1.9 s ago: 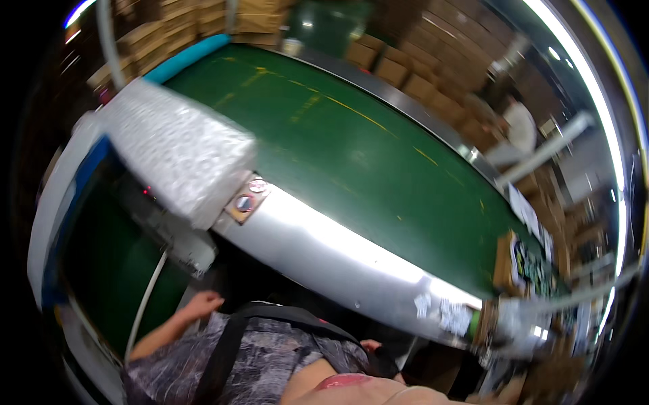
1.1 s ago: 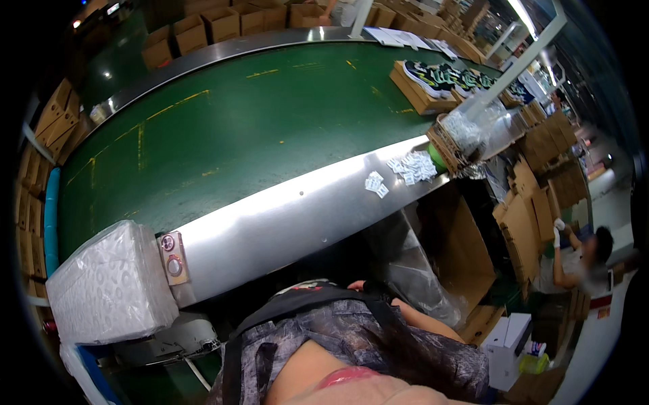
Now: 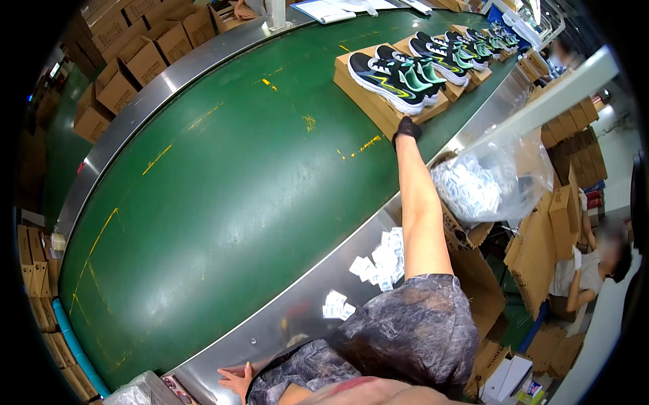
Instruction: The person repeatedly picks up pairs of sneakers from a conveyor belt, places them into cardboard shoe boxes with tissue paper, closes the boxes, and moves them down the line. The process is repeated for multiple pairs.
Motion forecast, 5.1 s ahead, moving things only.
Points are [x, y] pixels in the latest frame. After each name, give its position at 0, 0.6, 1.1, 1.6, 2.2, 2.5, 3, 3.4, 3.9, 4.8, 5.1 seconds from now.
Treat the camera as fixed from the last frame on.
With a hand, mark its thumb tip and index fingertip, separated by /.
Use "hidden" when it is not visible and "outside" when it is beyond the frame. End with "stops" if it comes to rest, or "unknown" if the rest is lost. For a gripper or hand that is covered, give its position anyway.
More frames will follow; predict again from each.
brown cardboard shoe box: [385, 99] [301, 173] [210, 297] [210, 297] [233, 223] [229, 227] [232, 237] [226, 249] stops
black and mint sneaker: [386, 83] [260, 174] [200, 262] [201, 355] [262, 362] stops
black and mint sneaker: [409, 70] [303, 156] [217, 234] [208, 331] [252, 329] stops
small white desiccant packet: hidden hidden hidden hidden hidden hidden hidden [354, 292] [236, 264] [206, 299] [184, 342]
left hand: [249, 367]/[217, 371] [248, 356]/[219, 364] [254, 352]/[226, 356] [188, 368]/[172, 362] [231, 318]/[213, 301] [213, 306]/[202, 290] [205, 319]/[188, 312] [193, 338]/[184, 332] [155, 396]/[152, 397] outside [133, 363]/[134, 354]
right hand: [408, 114]/[408, 124] [277, 227]/[285, 227] [242, 272]/[230, 236] [246, 365]/[238, 348] [265, 270]/[249, 253] [261, 270]/[239, 261] [334, 250]/[342, 233] [348, 288]/[353, 282] [238, 283]/[241, 281] [208, 325]/[200, 293] [180, 377]/[156, 341]

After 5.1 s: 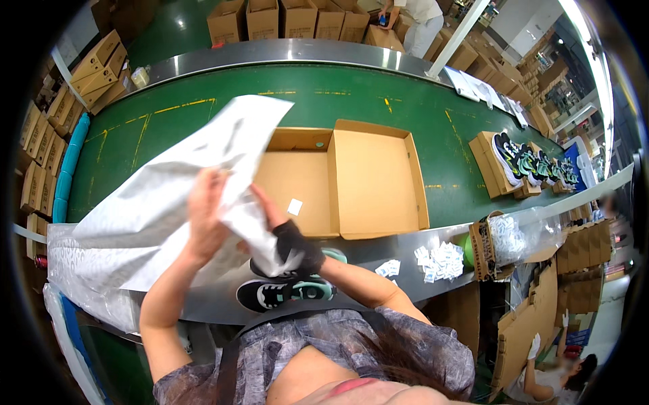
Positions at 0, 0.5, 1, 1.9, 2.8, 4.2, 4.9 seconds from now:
brown cardboard shoe box: [340, 182] [340, 182] [340, 182] [340, 182] [340, 182] [340, 182] [315, 165]
black and mint sneaker: [284, 294] [284, 294] [286, 295] [304, 173] hidden hidden hidden
black and mint sneaker: [327, 259] [327, 259] [327, 259] [327, 259] [327, 259] [278, 231] [289, 180]
white patterned tissue sheet: [188, 202] [316, 180] [329, 175] [249, 167] [296, 161] [289, 168] [289, 168]
left hand: [223, 181]/[230, 178] [260, 206]/[250, 184] [242, 198]/[242, 198] [205, 178]/[207, 182] [274, 185]/[266, 174] [270, 239]/[264, 220] [233, 191]/[242, 191]
right hand: [248, 238]/[251, 191] [452, 203]/[456, 203] [336, 295]/[333, 292] [296, 198]/[307, 194] [313, 220]/[317, 214] [351, 254]/[348, 251] [334, 227]/[338, 219]

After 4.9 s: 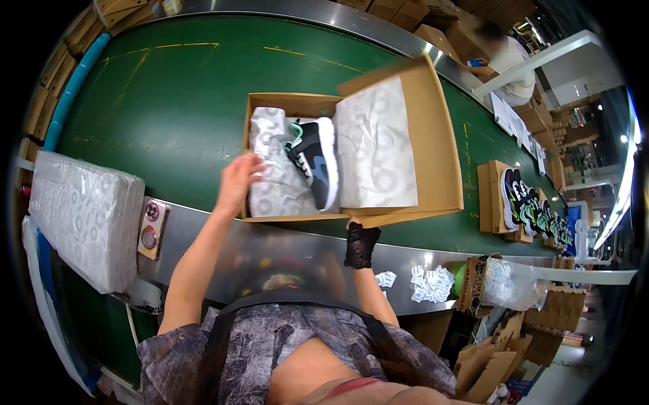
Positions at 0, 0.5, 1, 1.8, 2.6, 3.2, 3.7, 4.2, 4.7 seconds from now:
brown cardboard shoe box: [345, 152] [290, 157] [190, 180] hidden hidden hidden hidden hidden hidden
left hand: [249, 157]/[258, 158] [242, 168]/[247, 176] [142, 252]/[155, 239] [190, 236]/[179, 222] [231, 231]/[215, 214] [232, 232]/[217, 213] unknown
right hand: [346, 224]/[352, 216] [331, 219]/[314, 197] [340, 238]/[354, 214] [383, 276]/[392, 271] [392, 267]/[399, 268] [396, 268]/[398, 272] stops

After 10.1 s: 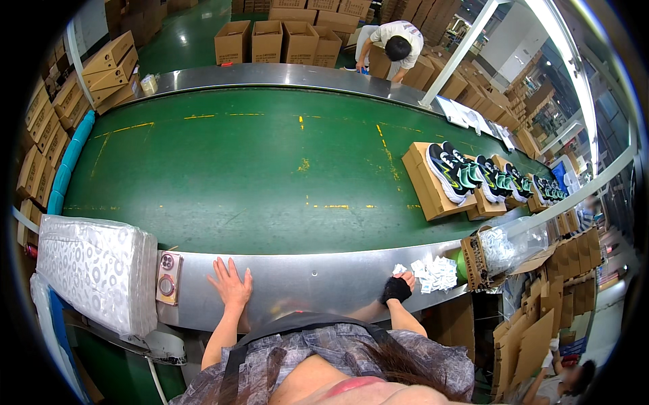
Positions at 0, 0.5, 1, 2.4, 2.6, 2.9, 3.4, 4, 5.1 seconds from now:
right hand: [401, 274]/[404, 276] [401, 274]/[405, 276] [401, 274]/[404, 276] [401, 274]/[404, 276] [401, 274]/[404, 277] [402, 275]/[404, 276] [401, 275]/[405, 276] [402, 274]/[405, 277] [334, 267]/[337, 253]

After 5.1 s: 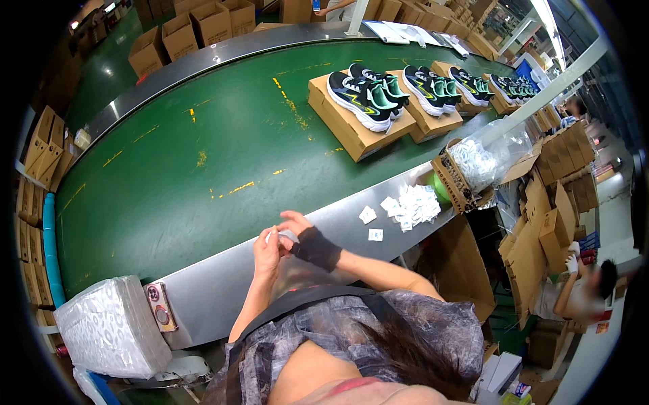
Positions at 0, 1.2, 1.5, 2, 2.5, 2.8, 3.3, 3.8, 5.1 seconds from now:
brown cardboard shoe box: [358, 122] [363, 108] [351, 110] [284, 141] [282, 159] stops
black and mint sneaker: [357, 102] [357, 102] [357, 102] [357, 102] [357, 102] [357, 102] hidden hidden [327, 266]
small white desiccant packet: [283, 236] hidden hidden hidden [252, 209] [252, 209] [252, 209] [252, 209] hidden
white patterned tissue sheet: [107, 329] [107, 329] [107, 329] [107, 329] [107, 329] [107, 329] [104, 330] [98, 342] [327, 145]
left hand: [274, 229]/[279, 226] [296, 201]/[287, 204] [292, 202]/[284, 204] [284, 175]/[272, 168] [239, 213]/[235, 214] [125, 300]/[122, 300] [128, 308]/[121, 309] [77, 315]/[79, 312] [208, 222]/[207, 220]
right hand: [286, 236]/[283, 222] [368, 169]/[359, 152] [357, 179]/[347, 163] [350, 196]/[337, 180] [349, 213]/[338, 197] [337, 222]/[328, 204] [294, 216]/[284, 197] [304, 190]/[299, 169] [358, 267]/[358, 261]

